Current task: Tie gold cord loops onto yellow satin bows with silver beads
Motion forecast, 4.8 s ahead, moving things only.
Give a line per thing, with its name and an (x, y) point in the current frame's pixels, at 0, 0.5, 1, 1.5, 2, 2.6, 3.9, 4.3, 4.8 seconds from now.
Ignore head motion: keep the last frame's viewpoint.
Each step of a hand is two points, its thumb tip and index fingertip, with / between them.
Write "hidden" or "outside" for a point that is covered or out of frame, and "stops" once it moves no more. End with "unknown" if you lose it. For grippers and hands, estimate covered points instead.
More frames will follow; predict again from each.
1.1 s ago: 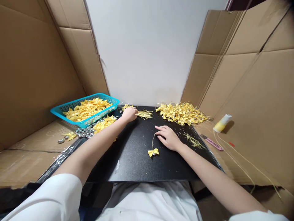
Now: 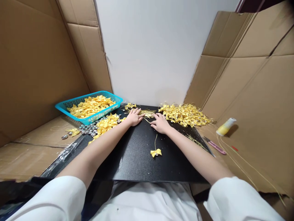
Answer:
gold cord piece: (147, 121) (149, 121) (149, 120) (154, 120) (154, 133) (154, 138) (155, 141) (155, 143) (158, 142)
left hand: (143, 118)/(145, 114) (142, 118)/(144, 114) (142, 118)/(144, 115) (150, 118)/(153, 112) (157, 134)/(152, 140) (157, 139)/(152, 144) (153, 143)/(156, 143) (152, 142)/(157, 142) (157, 142)/(159, 142)
right hand: (151, 125)/(150, 124) (154, 127)/(154, 127) (153, 127)/(154, 127) (157, 124)/(158, 125) (156, 137)/(157, 138) (156, 139)/(154, 139) (163, 135)/(163, 139) (171, 127)/(171, 119) (160, 142)/(162, 149)

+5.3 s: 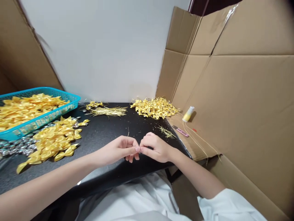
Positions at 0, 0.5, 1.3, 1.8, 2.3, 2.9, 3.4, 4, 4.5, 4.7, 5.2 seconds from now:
gold cord piece: (140, 149) (157, 146) (173, 135) (172, 133) (172, 133) (171, 130) (162, 124) (155, 135) (161, 140) (161, 139) (166, 129)
pink thread snips: (181, 131) (180, 131) (179, 139) (178, 136) (177, 136) (178, 135) (177, 134) (173, 136) (174, 136) (180, 133) (173, 140)
left hand: (143, 149)/(137, 155) (160, 147)/(154, 152) (174, 132)/(171, 136) (173, 132)/(171, 135) (172, 132)/(171, 135) (172, 129)/(171, 131) (164, 111)/(162, 114) (152, 111)/(149, 120) (164, 140)/(162, 144) (164, 138)/(158, 143) (168, 129)/(164, 133)
right hand: (138, 150)/(141, 155) (178, 131)/(180, 132) (180, 134)/(177, 144) (177, 131)/(176, 141) (176, 131)/(176, 141) (178, 129)/(177, 139) (169, 129)/(170, 136) (158, 139)/(168, 141) (161, 139)/(169, 143) (166, 135)/(171, 141) (171, 132)/(167, 144)

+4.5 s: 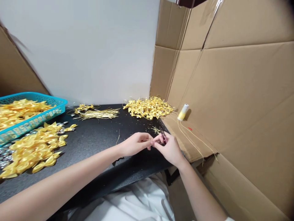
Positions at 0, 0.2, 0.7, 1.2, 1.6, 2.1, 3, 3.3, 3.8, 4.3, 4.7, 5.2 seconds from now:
gold cord piece: (153, 142) (153, 141) (158, 130) (158, 129) (158, 130) (154, 128) (109, 144) (107, 136) (115, 132) (117, 135) (115, 133) (115, 133)
pink thread snips: (164, 138) (171, 135) (162, 143) (161, 140) (162, 141) (179, 130) (176, 139) stops
left hand: (154, 143)/(153, 147) (155, 140)/(150, 146) (159, 130)/(156, 134) (159, 130)/(155, 134) (159, 129)/(155, 134) (156, 128)/(152, 133) (109, 123)/(118, 123) (104, 123)/(115, 117) (106, 131)/(112, 130) (112, 139)/(112, 139) (113, 136)/(111, 139) (114, 136)/(112, 136)
right hand: (152, 142)/(160, 145) (157, 137)/(163, 143) (163, 133)/(159, 146) (162, 132)/(159, 144) (162, 132)/(160, 144) (175, 130)/(177, 132) (110, 137)/(113, 136) (108, 144)/(110, 140) (119, 134)/(120, 137) (121, 134)/(123, 137) (116, 136)/(119, 139) (117, 135)/(119, 133)

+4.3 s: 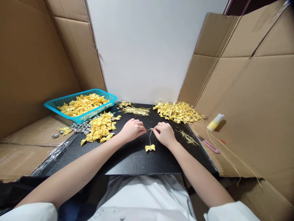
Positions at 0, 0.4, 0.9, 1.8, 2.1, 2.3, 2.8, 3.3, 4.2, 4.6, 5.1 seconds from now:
gold cord piece: (150, 129) (149, 127) (150, 127) (149, 126) (150, 127) (150, 127) (150, 128) (150, 128) (161, 129) (161, 137) (157, 134)
left hand: (147, 131)/(145, 132) (148, 129)/(146, 131) (149, 129)/(147, 129) (149, 127)/(143, 128) (151, 129)/(144, 130) (152, 129)/(144, 130) (153, 131)/(144, 130) (151, 129)/(143, 128) (151, 132)/(148, 132) (162, 148)/(158, 146) (158, 138)/(156, 142)

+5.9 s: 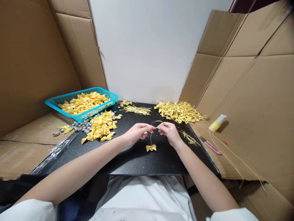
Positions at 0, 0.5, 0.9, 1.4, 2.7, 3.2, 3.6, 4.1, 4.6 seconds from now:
gold cord piece: (156, 122) (153, 125) (153, 127) (153, 129) (153, 126) (153, 127) (152, 127) (150, 129) (149, 129)
left hand: (154, 127)/(155, 129) (153, 126)/(153, 125) (153, 126)/(150, 125) (153, 126)/(151, 125) (153, 125)/(151, 126) (152, 124)/(151, 125) (152, 124)/(152, 126) (153, 124)/(151, 129) (153, 125)/(151, 129)
right hand: (157, 127)/(159, 129) (153, 127)/(154, 128) (153, 128)/(153, 127) (153, 127)/(152, 127) (155, 126)/(154, 127) (153, 127)/(152, 128) (154, 127)/(152, 128) stops

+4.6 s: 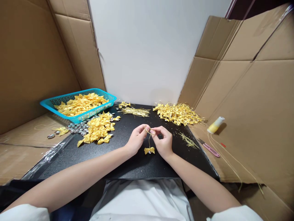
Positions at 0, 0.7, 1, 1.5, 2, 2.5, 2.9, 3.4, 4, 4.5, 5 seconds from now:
gold cord piece: (148, 131) (148, 131) (149, 131) (150, 131) (150, 131) (150, 131) (149, 132) (149, 132) (150, 135) (151, 135) (150, 138)
right hand: (152, 131)/(150, 132) (151, 131)/(150, 134) (152, 130)/(151, 134) (153, 131)/(151, 134) (153, 131)/(150, 134) (152, 132)/(149, 133) (151, 132)/(148, 132) (151, 131)/(147, 132) (153, 130)/(150, 134) (153, 132)/(153, 138) (153, 132)/(151, 136)

